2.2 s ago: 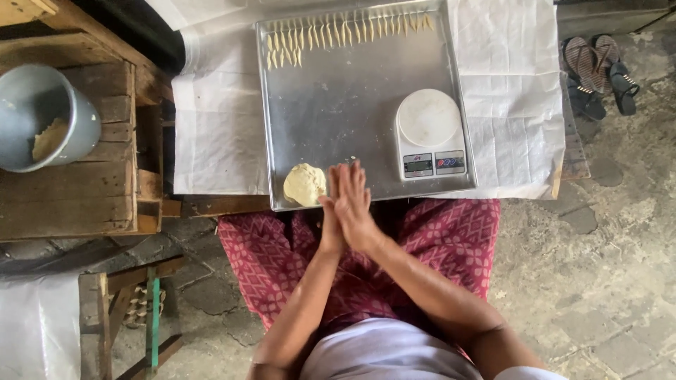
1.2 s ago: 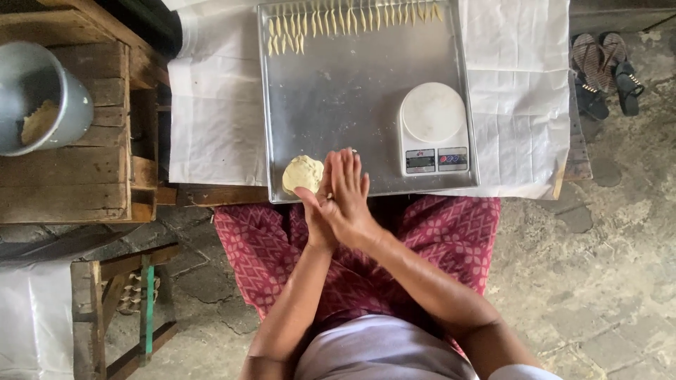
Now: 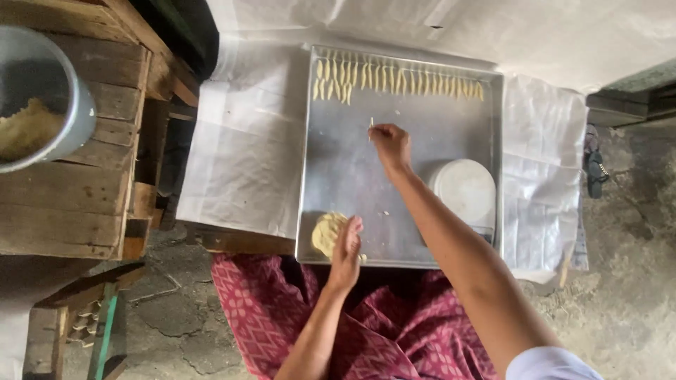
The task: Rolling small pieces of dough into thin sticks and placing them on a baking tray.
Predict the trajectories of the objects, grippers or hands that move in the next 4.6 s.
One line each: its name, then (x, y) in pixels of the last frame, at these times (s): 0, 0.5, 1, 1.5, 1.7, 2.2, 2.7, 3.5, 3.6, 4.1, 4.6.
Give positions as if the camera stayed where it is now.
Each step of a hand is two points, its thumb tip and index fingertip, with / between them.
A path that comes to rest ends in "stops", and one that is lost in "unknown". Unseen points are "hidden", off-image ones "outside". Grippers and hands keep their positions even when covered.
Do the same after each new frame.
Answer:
thin dough stick: (372, 123) (364, 112) (357, 102) (351, 91) stops
left hand: (358, 233)/(355, 215) (366, 235)/(364, 219) (366, 235)/(366, 220) (353, 230)/(347, 216) (351, 228)/(344, 218) (350, 235)/(345, 227) (350, 241)/(349, 233) (341, 239)/(340, 234) (341, 239)/(340, 234) (340, 238)/(338, 234) (348, 243)/(344, 234)
right hand: (370, 133)/(372, 131) (358, 97)/(356, 96) (353, 100)/(355, 97) (351, 188)/(352, 187) (348, 228)/(348, 221) (347, 237)/(346, 235) (355, 246)/(355, 235) (344, 245)/(344, 248) (341, 245)/(343, 246) (341, 242)/(345, 241) (376, 243)/(374, 238)

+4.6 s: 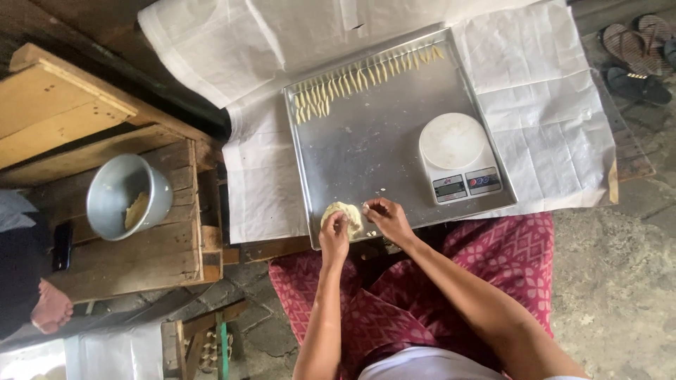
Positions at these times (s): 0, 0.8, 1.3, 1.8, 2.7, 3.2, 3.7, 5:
thin dough stick: (365, 207) (362, 221) (365, 223) (373, 225) (393, 182) (412, 177) (433, 171) (451, 138)
left hand: (348, 219)/(346, 214) (366, 225)/(360, 216) (366, 226)/(360, 219) (361, 230)/(357, 217) (353, 226)/(350, 217) (346, 228)/(344, 221) stops
right hand: (365, 210)/(364, 207) (367, 230)/(364, 220) (369, 233)/(368, 227) (374, 228)/(373, 224) (392, 182)/(392, 180) (380, 188)/(380, 185) (435, 160)/(429, 162) (466, 140)/(465, 137)

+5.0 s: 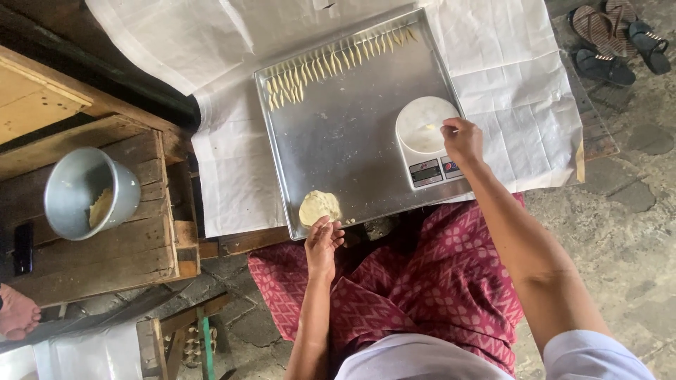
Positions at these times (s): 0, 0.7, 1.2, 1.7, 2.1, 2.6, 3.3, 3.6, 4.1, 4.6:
thin dough stick: (430, 127) (363, 203) (355, 223) (359, 221) (357, 226) (357, 222) (359, 226) hidden hidden hidden
left hand: (329, 224)/(328, 218) (351, 216)/(352, 212) (356, 224)/(360, 221) (358, 225)/(357, 227) (357, 224)/(356, 228) (358, 223)/(360, 227) (358, 226)/(369, 229) (354, 223)/(360, 229) (335, 226)/(341, 191) (317, 220)/(322, 182)
right hand: (444, 128)/(443, 125) (369, 205)/(366, 200) (367, 226)/(357, 221) (369, 222)/(362, 220) (370, 230)/(359, 225) (368, 225)/(360, 221) (374, 227)/(366, 227) (367, 214)/(358, 211) (353, 193)/(352, 168) (321, 226)/(321, 185)

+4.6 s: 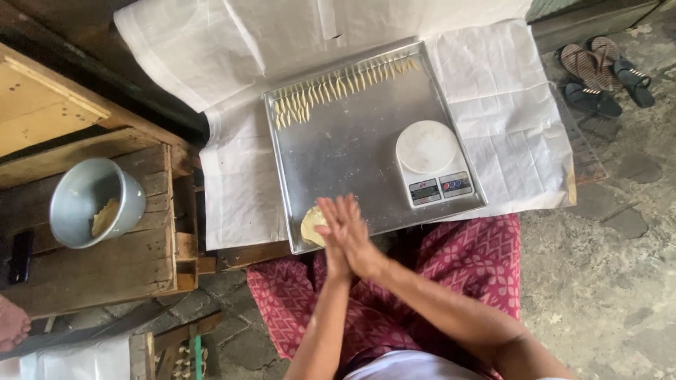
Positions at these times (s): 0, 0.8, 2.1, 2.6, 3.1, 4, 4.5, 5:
thin dough stick: hidden hidden hidden (340, 222) (338, 225) (350, 213) (328, 120) (321, 108)
left hand: (316, 230)/(321, 194) (293, 227)/(301, 202) (320, 225)/(319, 195) (286, 215)/(329, 178) (282, 222)/(324, 181) (291, 217)/(314, 199) (312, 215)/(324, 207) (312, 215)/(326, 206)
right hand: (322, 233)/(321, 196) (325, 279)/(331, 226) (329, 258)/(326, 206) (386, 206)/(360, 169) (343, 237)/(336, 212) (345, 218)/(342, 219) (318, 125)/(323, 126) (312, 107)/(312, 110)

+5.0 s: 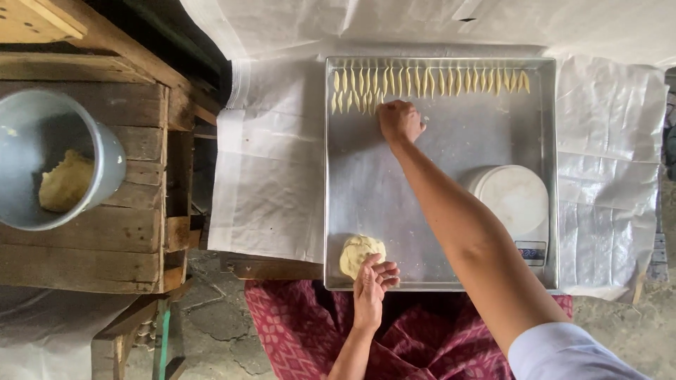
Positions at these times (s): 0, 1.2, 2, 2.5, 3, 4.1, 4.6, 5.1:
small dough piece: hidden hidden hidden hidden hidden (411, 281) (412, 288) (419, 295)
left hand: (368, 269)/(381, 254) (361, 272)/(371, 257) (380, 267)/(369, 255) (378, 269)/(368, 256) (376, 263)/(363, 252) (406, 279)/(404, 275) (403, 281)/(401, 275) (412, 292)/(404, 266)
right hand: (387, 110)/(382, 112) (381, 246)/(379, 242) (377, 258)/(385, 256) (388, 267)/(395, 272) (375, 265)/(378, 257) (418, 290)/(417, 285) (423, 303)/(422, 298) (435, 303)/(425, 300)

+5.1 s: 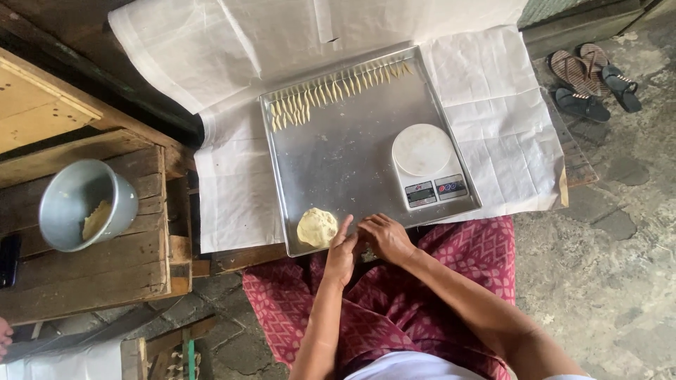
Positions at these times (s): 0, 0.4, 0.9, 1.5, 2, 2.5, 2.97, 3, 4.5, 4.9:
small dough piece: (357, 228) (358, 229) (381, 218) (410, 204) (421, 172) (430, 162) (428, 162) (428, 162) (423, 152) hidden
left hand: (355, 230)/(349, 215) (352, 227)/(357, 230) (358, 229)/(360, 221) (346, 226)/(346, 216) (341, 227)/(343, 217) stops
right hand: (365, 227)/(358, 227) (364, 231)/(361, 229) (370, 233)/(356, 226) (406, 180)/(400, 184) (412, 171)/(419, 169) (434, 160)/(430, 152) (431, 154)/(424, 156) (431, 155)/(425, 156) (416, 154)/(421, 144) (418, 154)/(416, 153)

